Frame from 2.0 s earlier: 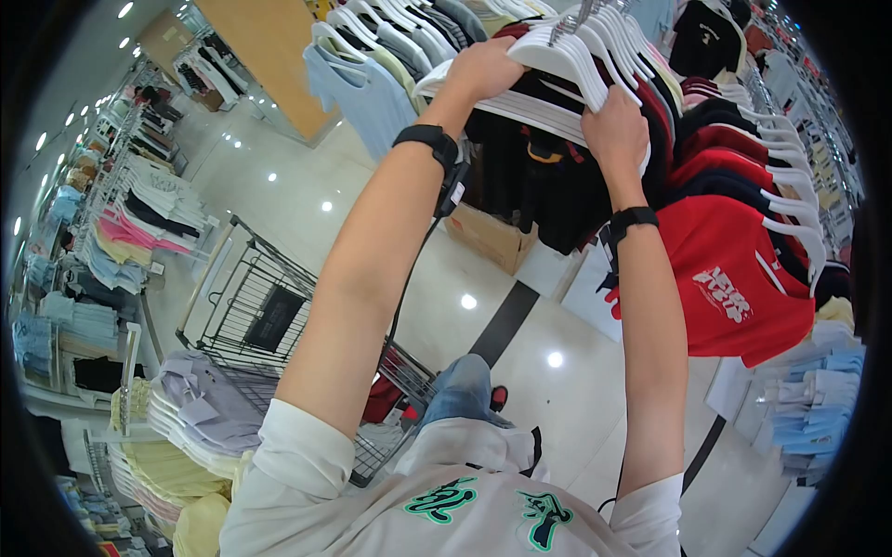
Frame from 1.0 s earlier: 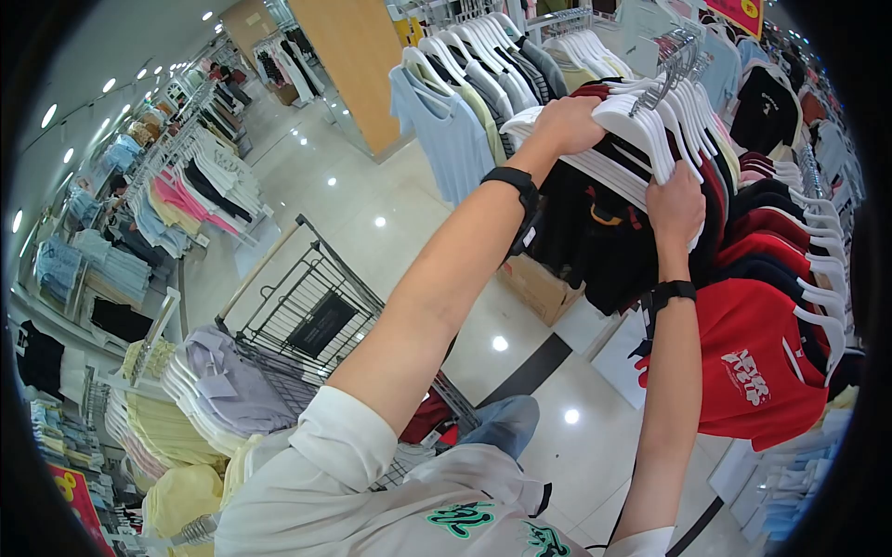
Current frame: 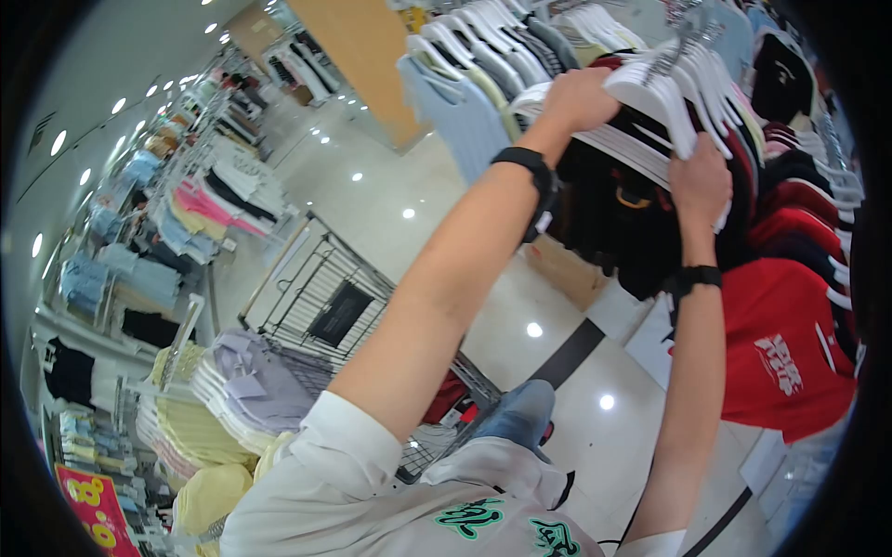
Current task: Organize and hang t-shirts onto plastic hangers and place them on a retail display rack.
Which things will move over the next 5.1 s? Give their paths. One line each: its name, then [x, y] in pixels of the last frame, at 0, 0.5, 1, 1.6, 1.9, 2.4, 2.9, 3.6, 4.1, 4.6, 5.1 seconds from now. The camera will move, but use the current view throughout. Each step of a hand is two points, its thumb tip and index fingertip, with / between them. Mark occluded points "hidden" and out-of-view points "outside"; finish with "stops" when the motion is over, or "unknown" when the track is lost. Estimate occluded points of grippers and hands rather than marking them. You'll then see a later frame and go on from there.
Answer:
white plastic hanger: hidden hidden hidden hidden hidden hidden hidden hidden [686, 122] [733, 259] [711, 320]
maroon t-shirt with cream lettering: [445, 398] [445, 398] [445, 398] [445, 398] [445, 398] [445, 398] [445, 398] [445, 398] [445, 398] [328, 316] [314, 297]
left hand: [613, 93]/[608, 84] [626, 88]/[622, 84] [619, 91]/[617, 84] [617, 93]/[614, 89] [623, 90]/[618, 86] [625, 89]/[626, 78] [639, 103]/[627, 82] [389, 361]/[393, 360] [421, 399]/[418, 393] [397, 374]/[393, 372] [391, 347]/[393, 351]
right hand: [683, 149]/[696, 144] [687, 156]/[700, 149] [688, 154]/[702, 145] [687, 160]/[699, 153] [687, 160]/[700, 150] [680, 159]/[700, 150] [674, 153]/[710, 134] [697, 152]/[703, 135] [721, 164]/[722, 142] [745, 346]/[748, 336] [711, 384]/[699, 392]

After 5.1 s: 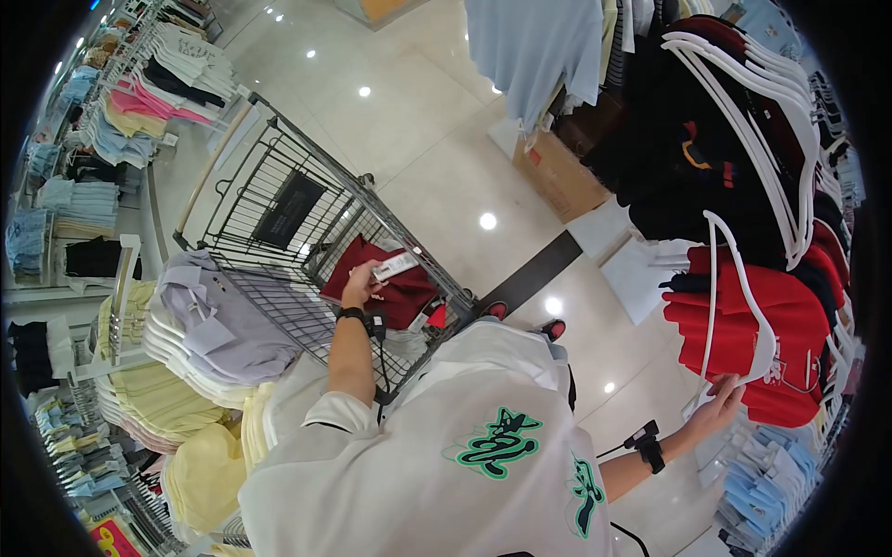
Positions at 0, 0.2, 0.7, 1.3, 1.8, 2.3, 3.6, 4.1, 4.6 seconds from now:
white plastic hanger: [747, 315] [743, 290] [710, 272] [679, 274] [677, 301] [657, 316] [650, 378] [675, 375] [721, 419]
maroon t-shirt with cream lettering: [386, 283] [385, 281] [369, 293] [387, 281] [390, 283] [386, 290] [420, 309] [528, 318] [639, 367]
left hand: [374, 255]/[376, 259] [356, 247]/[358, 248] [347, 241]/[359, 245] [420, 311]/[428, 309] [408, 250]/[405, 243] [393, 286]/[385, 288] [421, 296]/[421, 291] [602, 335]/[609, 323] [779, 383]/[776, 381]
right hand: [736, 372]/[722, 373] [735, 358]/[722, 360] [711, 329]/[698, 342] [693, 324]/[684, 340] [691, 340]/[688, 354] [671, 351]/[669, 362] [655, 397]/[653, 412] [674, 392]/[667, 399] [721, 440]/[706, 437]

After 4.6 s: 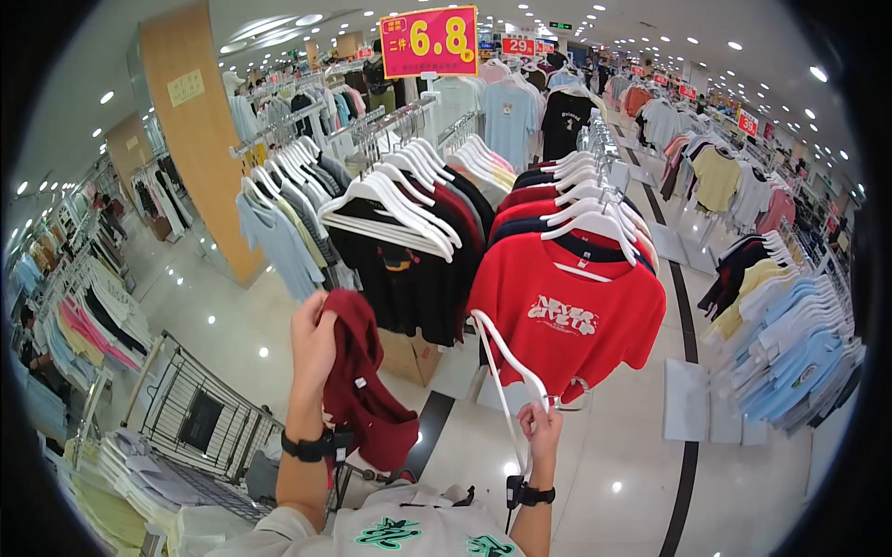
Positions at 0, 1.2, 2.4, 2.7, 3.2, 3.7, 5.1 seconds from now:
white plastic hanger: [516, 383] [594, 373] [409, 381] [365, 363] [354, 356] [335, 373] [359, 343]
maroon t-shirt with cream lettering: [367, 386] [467, 436] [383, 389] [361, 386] [349, 377] [336, 370] [352, 383]
left hand: [339, 289]/[346, 292] [471, 372]/[467, 368] [316, 312]/[318, 311] [291, 311]/[292, 311] [294, 310]/[293, 311] [290, 314]/[292, 315] [318, 341]/[320, 325]
right hand: [541, 396]/[525, 408] [618, 454]/[574, 441] [428, 396]/[432, 398] [373, 374]/[387, 378] [360, 357]/[374, 366] [330, 378]/[347, 386] [396, 372]/[411, 368]

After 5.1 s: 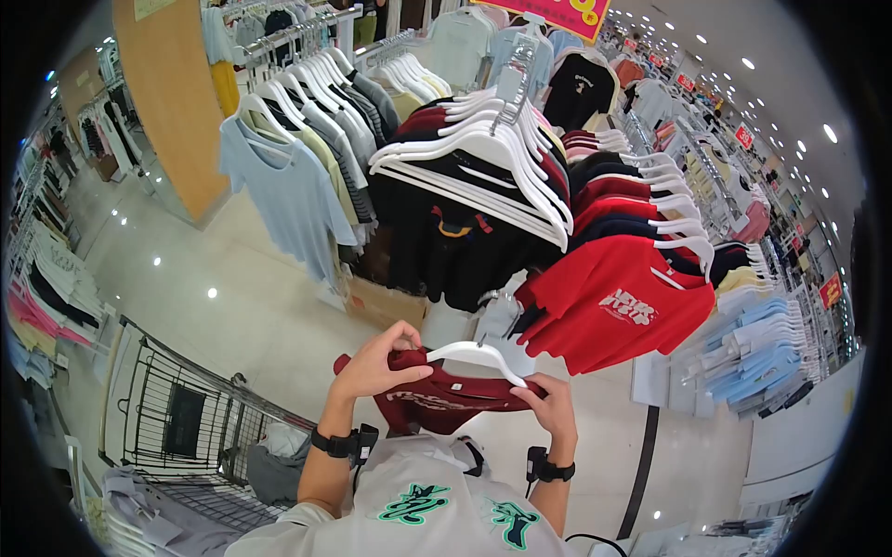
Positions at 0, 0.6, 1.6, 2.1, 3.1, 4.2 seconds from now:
white plastic hanger: [470, 358] [468, 289] [484, 179] stops
maroon t-shirt with cream lettering: [439, 397] [452, 352] [455, 266] [457, 253] stops
white plastic hanger: hidden hidden [488, 154] [527, 167] [595, 157] [543, 388]
left hand: [428, 368]/[420, 342] [380, 288]/[371, 280] [462, 164]/[446, 129] [521, 153]/[496, 116] [514, 155]/[493, 120] [375, 287]/[356, 261]
right hand: [514, 387]/[524, 379] [523, 322]/[530, 319] [545, 211]/[548, 209] [564, 197]/[573, 188] [653, 192]/[654, 192] [581, 387]/[559, 404]

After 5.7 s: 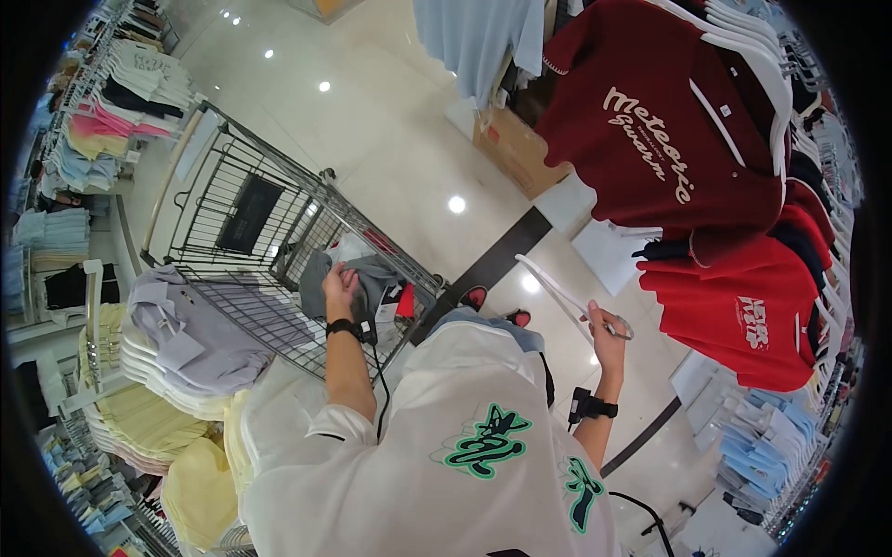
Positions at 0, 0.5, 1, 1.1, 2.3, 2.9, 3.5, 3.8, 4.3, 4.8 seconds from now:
white plastic hanger: [574, 302] [561, 276] [597, 275] [603, 274] [733, 294] [726, 350] [736, 377] [740, 384] [713, 400] [684, 403]
gray t-shirt: [348, 287] [274, 223] [628, 297] [642, 310] [675, 326] [658, 392] [683, 399] [705, 416] [709, 443] [718, 439]
left hand: [338, 260]/[341, 259] [203, 214]/[202, 211] [420, 273]/[440, 187] [434, 272]/[444, 215] [613, 338]/[602, 329] [621, 355]/[631, 339] [614, 357]/[644, 347] [620, 361]/[641, 354] [633, 358]/[659, 349] [633, 320]/[640, 310]
right hand: [593, 300]/[589, 315] [586, 277]/[574, 291] [600, 291]/[603, 261] [601, 293]/[607, 268] [733, 361]/[724, 359] [723, 435]/[716, 423] [717, 433]/[711, 426] [723, 422]/[717, 419] [706, 412]/[703, 411] [674, 415]/[672, 414]

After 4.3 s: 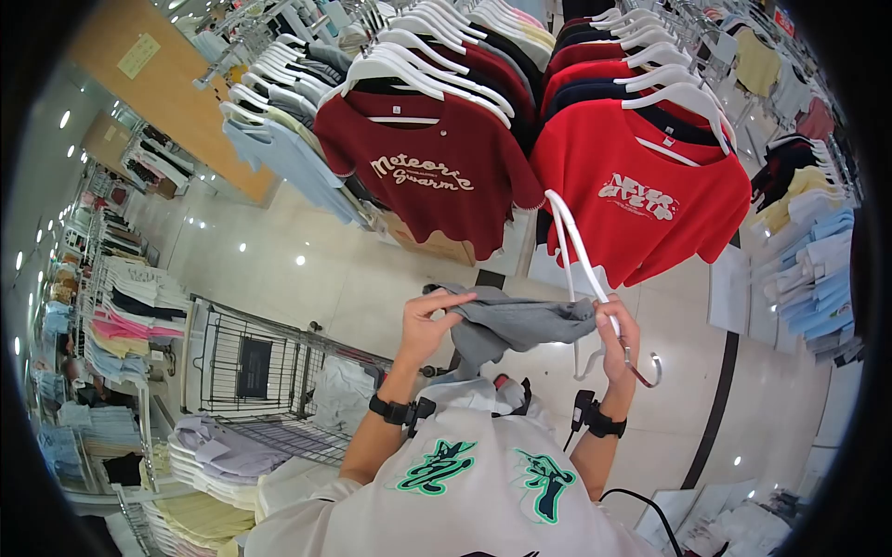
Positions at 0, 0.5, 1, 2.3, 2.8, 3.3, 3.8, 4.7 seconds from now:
white plastic hanger: [592, 295] [571, 322] [571, 328] [497, 262] [531, 258] [487, 236] [461, 302] [480, 280]
gray t-shirt: [505, 324] [500, 309] [509, 306] [437, 286] [414, 311] [413, 277] [425, 275] [453, 295]
left hand: [458, 314]/[469, 292] [449, 288]/[450, 277] [453, 276]/[456, 264] [408, 242]/[401, 233] [391, 283]/[395, 274] [390, 234]/[402, 239] [341, 232]/[357, 224] [395, 290]/[387, 291]
right hand: [594, 311]/[594, 314] [567, 339]/[567, 340] [584, 336]/[575, 330] [501, 279]/[504, 268] [542, 274]/[541, 262] [534, 280]/[506, 259] [472, 309]/[468, 304] [499, 270]/[495, 277]

